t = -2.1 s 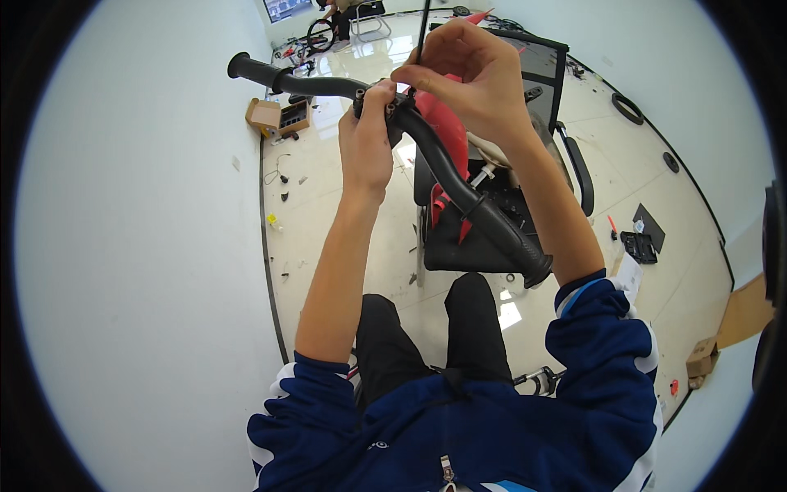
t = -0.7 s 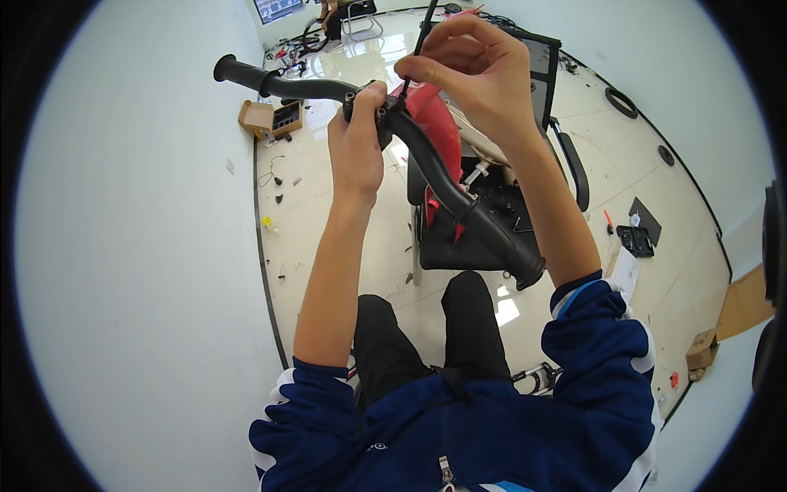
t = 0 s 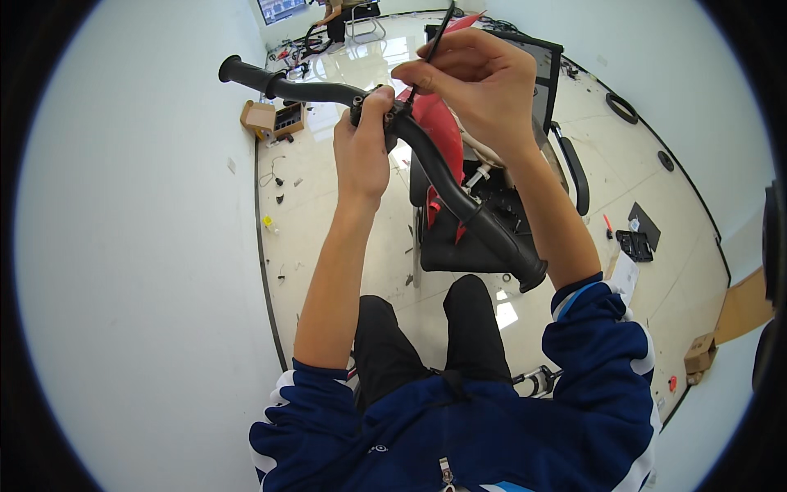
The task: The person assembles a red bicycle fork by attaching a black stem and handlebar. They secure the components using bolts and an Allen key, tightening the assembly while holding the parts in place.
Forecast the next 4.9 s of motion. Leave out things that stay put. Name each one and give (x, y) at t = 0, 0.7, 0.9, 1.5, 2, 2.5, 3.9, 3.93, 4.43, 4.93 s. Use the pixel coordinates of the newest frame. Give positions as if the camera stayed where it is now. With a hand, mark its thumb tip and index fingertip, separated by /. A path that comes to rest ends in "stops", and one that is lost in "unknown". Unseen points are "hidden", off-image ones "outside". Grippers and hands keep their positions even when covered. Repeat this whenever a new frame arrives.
black Allen key: (432, 50) (425, 43) (428, 50) (431, 52) (431, 50) (432, 53) (446, 68) (444, 68) (443, 40) (418, 40)
right hand: (418, 65)/(415, 45) (410, 61)/(404, 37) (419, 68)/(405, 50) (420, 70)/(414, 48) (417, 66)/(413, 47) (424, 65)/(407, 51) (429, 88)/(413, 73) (425, 88)/(412, 73) (424, 50)/(416, 39) (399, 53)/(390, 41)

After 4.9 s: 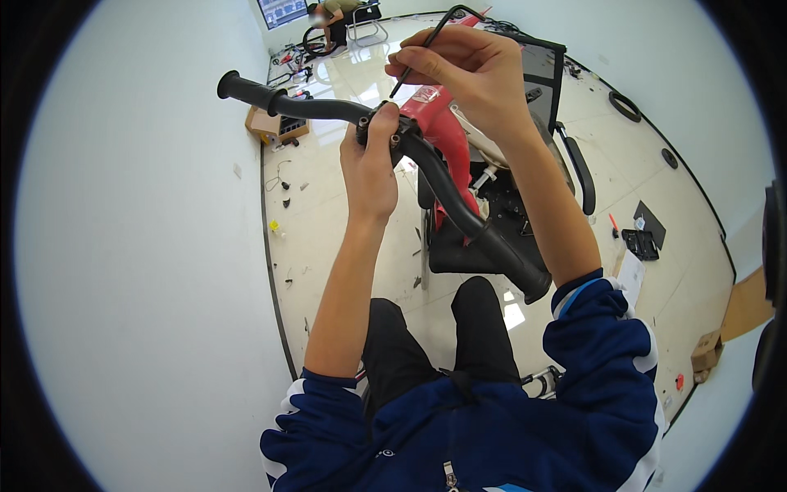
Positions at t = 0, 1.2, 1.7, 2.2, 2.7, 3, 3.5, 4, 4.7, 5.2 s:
black handlebar and red fork assembly: (409, 140) (415, 140) (420, 139) (424, 150) (428, 152) (429, 147) (429, 140) (429, 144) (427, 142) (455, 136)
black Allen key: (425, 46) (417, 57) (425, 50) (437, 72) (433, 89) (454, 70) (436, 60) (421, 65) hidden hidden
left hand: (386, 108)/(398, 128) (389, 102)/(408, 127) (390, 102)/(409, 129) (390, 109)/(411, 128) (409, 118)/(411, 134) (409, 123)/(408, 124) (411, 101)/(411, 131) (410, 107)/(414, 137) (409, 108)/(412, 126) (449, 99)/(443, 130)
right hand: (407, 59)/(397, 48) (405, 67)/(391, 49) (423, 58)/(400, 34) (414, 81)/(397, 60) (422, 102)/(416, 93) (430, 85)/(432, 81) (418, 80)/(406, 63) (406, 88)/(398, 77) (555, 342)/(553, 330) (570, 407)/(569, 397)

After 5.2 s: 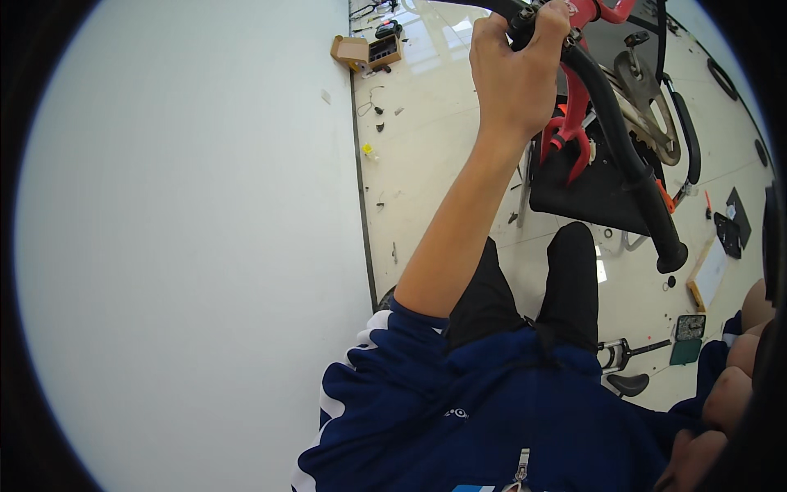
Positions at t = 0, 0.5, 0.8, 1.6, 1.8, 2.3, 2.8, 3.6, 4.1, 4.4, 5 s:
black handlebar and red fork assembly: (573, 54) (562, 53) (562, 57) (564, 57) (551, 59) (549, 51) (548, 52) (551, 51) (551, 53) (550, 49) (560, 57)
black Allen key: hidden hidden hidden hidden hidden outside outside outside outside outside (597, 0)
left hand: (564, 10)/(557, 47) (544, 6)/(556, 37) (542, 12)/(554, 42) (547, 9)/(556, 49) (535, 19)/(534, 39) (531, 10)/(529, 43) (529, 11)/(526, 37) (531, 11)/(534, 42) (532, 12)/(530, 39) (531, 6)/(534, 40) (546, 20)/(519, 30)
right hand: (662, 406)/(670, 396) (671, 407)/(674, 398) (676, 400)/(677, 390) (677, 390)/(669, 379) (699, 220)/(685, 206) outside outside outside outside outside (573, 2)/outside

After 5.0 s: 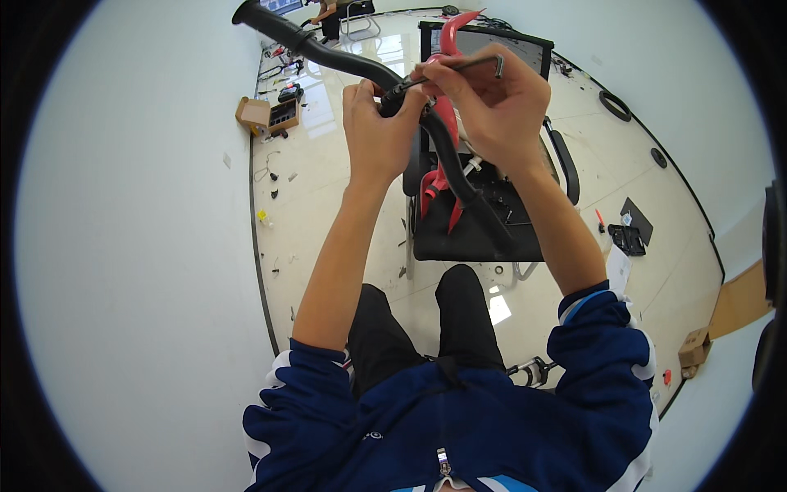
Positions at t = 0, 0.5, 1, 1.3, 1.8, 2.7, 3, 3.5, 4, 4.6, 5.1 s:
black handlebar and red fork assembly: (430, 118) (423, 108) (427, 125) (429, 140) (438, 142) (408, 91) (421, 80) (432, 77) (435, 75) (445, 85) (493, 98)
black Allen key: (457, 68) (499, 136) (478, 177) (479, 184) (489, 180) (355, 28) (387, 28) outside hidden (653, 124) (708, 192)
left hand: (420, 88)/(398, 97) (450, 121)/(415, 98) (443, 135)/(414, 106) (441, 152)/(420, 110) (442, 165)/(420, 112) (362, 68)/(408, 93) (375, 55)/(420, 97) (397, 51)/(438, 99) (402, 50)/(436, 93) (417, 73)/(444, 108) (498, 116)/(446, 111)
right hand: (436, 73)/(442, 65) (483, 130)/(486, 129) (471, 172)/(471, 169) (472, 181)/(469, 173) (487, 174)/(481, 171) (355, 52)/(362, 48) (390, 42)/(394, 41) outside outside (631, 95)/(640, 121) (701, 157)/(702, 182)

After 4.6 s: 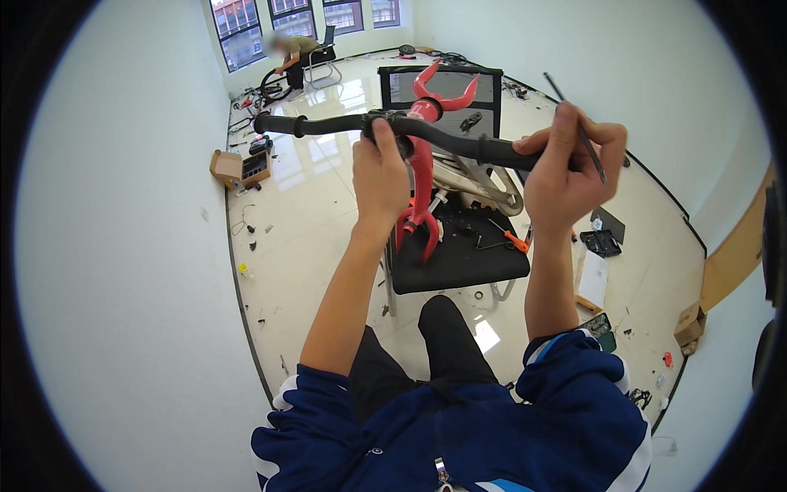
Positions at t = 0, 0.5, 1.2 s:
black handlebar and red fork assembly: (403, 128) (443, 134) (559, 161)
black Allen key: (578, 125) (636, 166) (701, 230)
left hand: (380, 119)/(406, 148) (451, 148)/(407, 150) (539, 176)/(524, 143)
right hand: (555, 107)/(566, 127) (622, 139)/(630, 160) (701, 209)/(695, 229)

